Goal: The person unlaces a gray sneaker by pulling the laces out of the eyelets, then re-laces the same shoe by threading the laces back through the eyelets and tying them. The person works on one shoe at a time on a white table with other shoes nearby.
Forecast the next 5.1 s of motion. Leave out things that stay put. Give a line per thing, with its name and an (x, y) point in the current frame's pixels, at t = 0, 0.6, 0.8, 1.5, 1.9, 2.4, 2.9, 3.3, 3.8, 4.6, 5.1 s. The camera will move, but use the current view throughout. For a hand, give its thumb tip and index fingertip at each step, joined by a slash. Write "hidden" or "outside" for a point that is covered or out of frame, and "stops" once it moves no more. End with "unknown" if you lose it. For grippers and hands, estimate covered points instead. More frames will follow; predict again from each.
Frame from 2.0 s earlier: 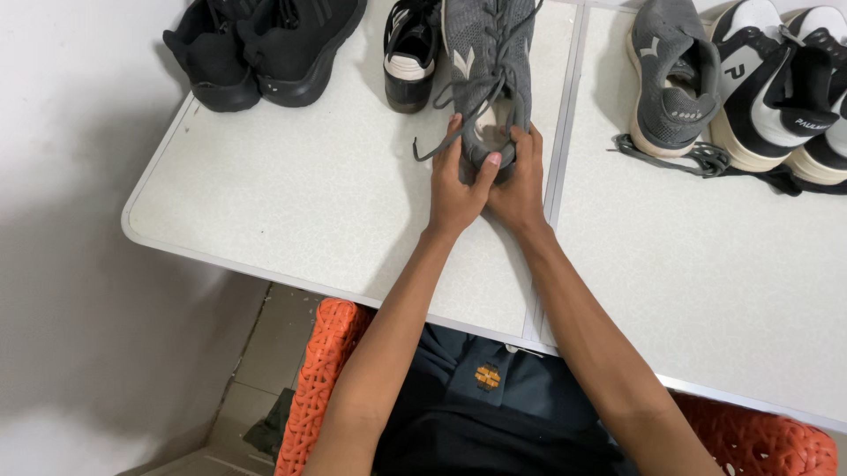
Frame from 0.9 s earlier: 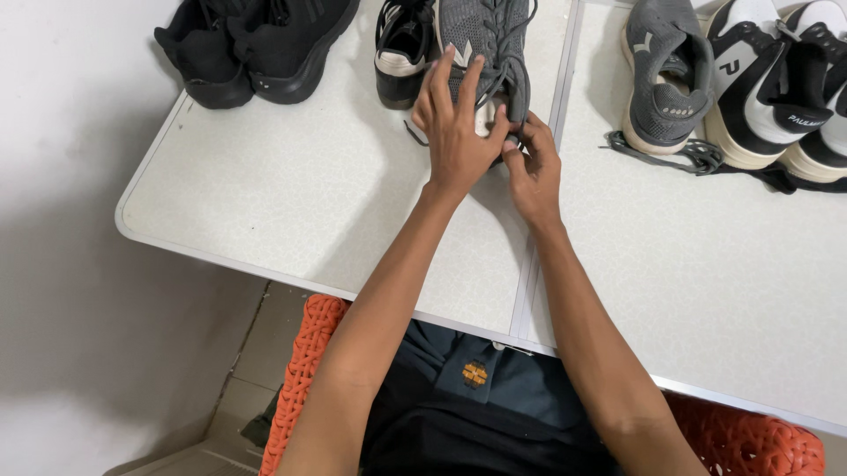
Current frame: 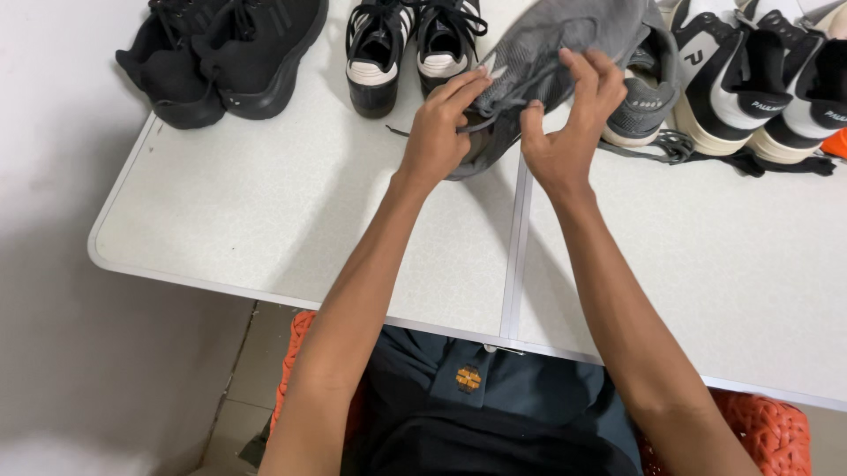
gray knit sneaker: (536, 73) (544, 142) (537, 144) (535, 138) stops
gray shoelace: (510, 95) (526, 120) (529, 130) (538, 115) (541, 112) (545, 124) (536, 116) (549, 129) (554, 139) (548, 112) (557, 112)
left hand: (462, 128)/(489, 82) (490, 97)/(513, 74) (499, 117)/(485, 80) (509, 131)/(508, 125) (522, 106)/(524, 100) (540, 131)/(543, 118) (558, 167)/(558, 152) (523, 129)/(514, 97) (527, 135)/(527, 100) stops
right hand: (538, 105)/(567, 54) (507, 174)/(548, 112) (518, 136)/(568, 132) (554, 137)/(567, 140) (538, 153)/(568, 131) (538, 150)/(567, 134) (563, 128)/(564, 130) (574, 115)/(571, 115) (585, 100)/(592, 95) (560, 118)/(567, 101) (576, 121)/(585, 104)

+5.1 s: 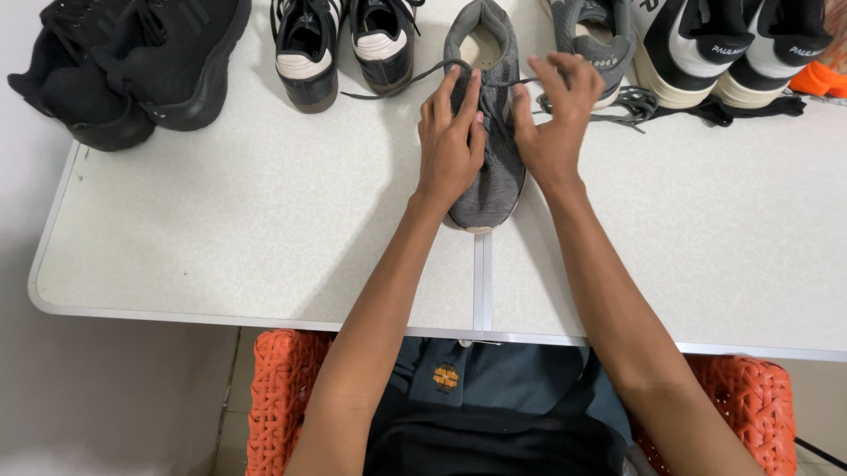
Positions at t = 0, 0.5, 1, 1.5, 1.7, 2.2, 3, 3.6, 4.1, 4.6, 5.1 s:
gray shoelace: (506, 87) (508, 88) (497, 107) (492, 119) (489, 120) (466, 98) (448, 108) (496, 91) (507, 93) (525, 97) (520, 82)
left hand: (480, 117)/(479, 75) (478, 115)/(478, 75) (478, 105)/(494, 76) (482, 114)/(481, 114) (471, 103)/(470, 101) (397, 82)/(394, 82) (411, 88)/(408, 81) (494, 124)/(479, 100) stops
right hand: (526, 96)/(533, 76) (534, 95)/(538, 82) (513, 115)/(512, 108) (525, 126)/(504, 118) (532, 120)/(513, 117) (505, 118)/(508, 117) (521, 112)/(513, 111) (563, 91)/(570, 79) (556, 97)/(560, 93) (604, 105)/(637, 75) (562, 98)/(566, 97)

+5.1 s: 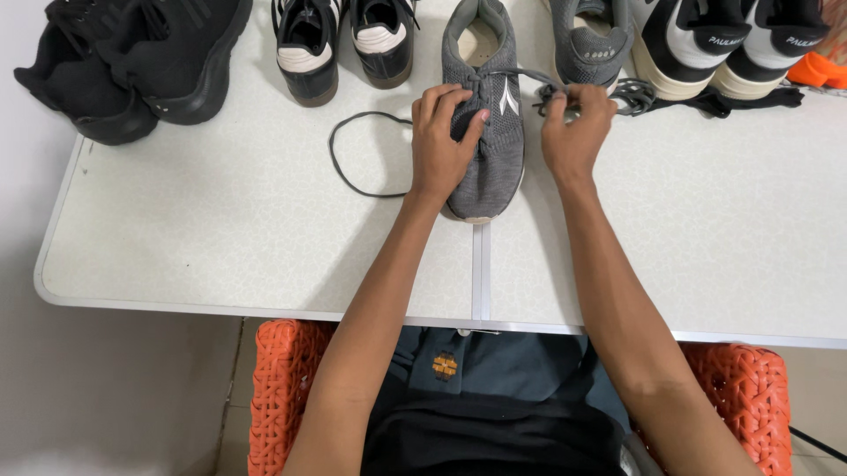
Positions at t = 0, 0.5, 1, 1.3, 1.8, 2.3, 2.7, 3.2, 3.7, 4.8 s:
gray shoelace: (516, 77) (517, 81) (477, 89) (477, 90) (475, 88) (481, 89) (484, 89) (492, 84) (497, 78) (508, 83)
left hand: (487, 116)/(470, 97) (485, 118)/(468, 99) (485, 122)/(466, 75) stops
right hand: (557, 93)/(562, 92) (559, 100)/(561, 96) (487, 80)/(484, 68) (485, 80)/(491, 76) (481, 83)/(482, 74) (492, 79)/(497, 75) (496, 75)/(502, 73) (508, 68)/(509, 68) (521, 68)/(518, 70) (547, 79)/(551, 83)

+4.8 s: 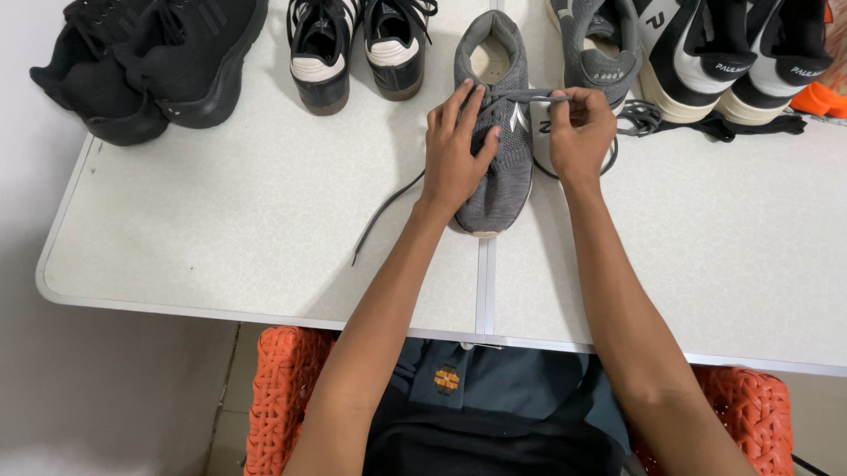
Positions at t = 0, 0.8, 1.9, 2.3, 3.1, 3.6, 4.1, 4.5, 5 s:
gray shoelace: (519, 97) (525, 100) (543, 119) (525, 117) (494, 104) (447, 102) (485, 119) (456, 119) (490, 114)
left hand: (498, 131)/(481, 89) (497, 132)/(479, 91) (496, 132)/(478, 89) (496, 132)/(479, 87) (437, 79)/(464, 83) (311, 73)/(341, 89) (471, 130)/(470, 112) (379, 108)/(363, 80) (478, 102)/(482, 78)
right hand: (558, 94)/(561, 98) (569, 108)/(562, 95) (601, 102)/(599, 87) (541, 115)/(540, 110) (507, 129)/(512, 130) (514, 126)/(519, 124) (513, 130)/(517, 106) (514, 126)/(517, 106) (513, 112)/(509, 108)

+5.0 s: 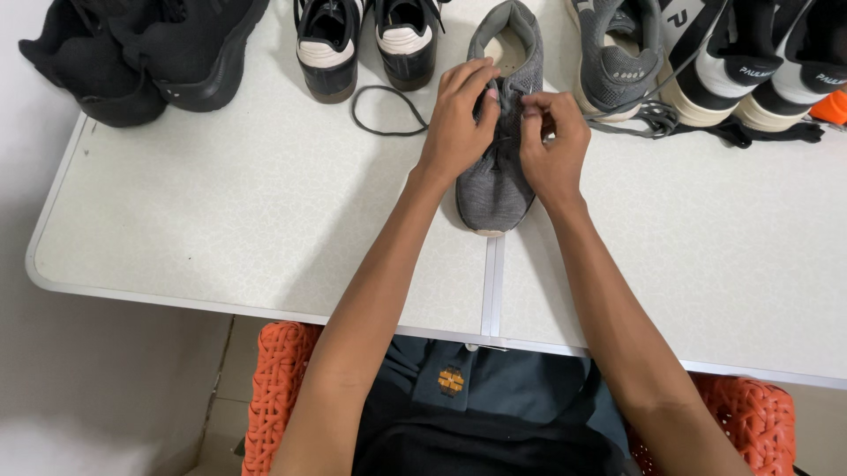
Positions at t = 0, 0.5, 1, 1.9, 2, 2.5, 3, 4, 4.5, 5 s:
gray shoelace: (506, 108) (500, 103) (500, 100) (520, 95) (522, 98) (543, 104) (550, 101) (507, 110) (545, 103) (523, 99)
left hand: (494, 95)/(499, 70) (479, 102)/(492, 85) (477, 102)/(492, 82) (472, 108)/(489, 76) (473, 110)/(492, 75) (477, 115)/(496, 78) (478, 118)/(495, 79) (484, 127)/(499, 79) stops
right hand: (530, 107)/(526, 102) (518, 85)/(524, 99) (507, 107)/(509, 103) (559, 82)/(558, 89) (550, 86)/(550, 87) (596, 78)/(596, 80) (583, 86)/(584, 88) (517, 106)/(521, 101) (583, 104)/(584, 103) (538, 105)/(539, 91)

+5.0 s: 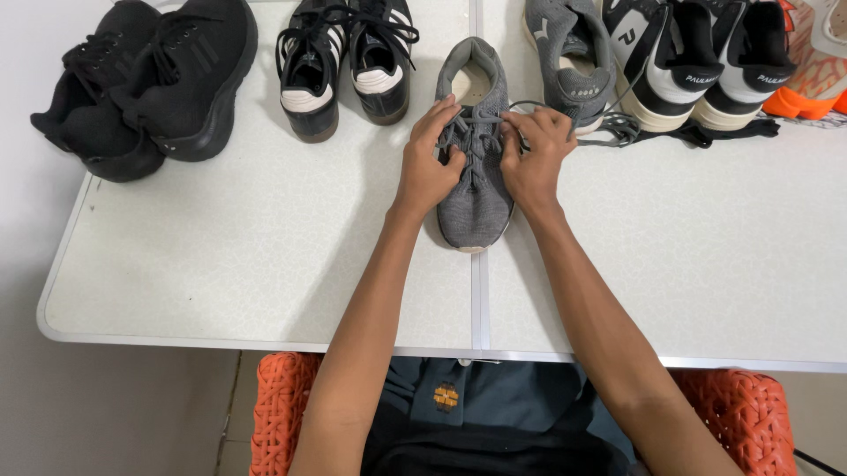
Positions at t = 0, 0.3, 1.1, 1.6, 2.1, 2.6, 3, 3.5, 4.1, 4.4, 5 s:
gray shoelace: (490, 124) (513, 126) (516, 129) (503, 128) (479, 131) (464, 129) (503, 125) (463, 131) (479, 134) (462, 127) (461, 123)
left hand: (454, 151)/(459, 106) (455, 150)/(458, 104) (455, 152)/(460, 106) (485, 126)/(485, 115) (460, 123)/(460, 134) (419, 120)/(415, 123) (503, 111)/(473, 86) (422, 119)/(430, 140) (471, 124)/(464, 122) (404, 115)/(399, 112) (393, 117)/(392, 112)
right hand: (504, 129)/(504, 117) (549, 119)/(547, 115) (549, 114)/(559, 106) (498, 140)/(502, 125) (497, 144)/(503, 128) stops

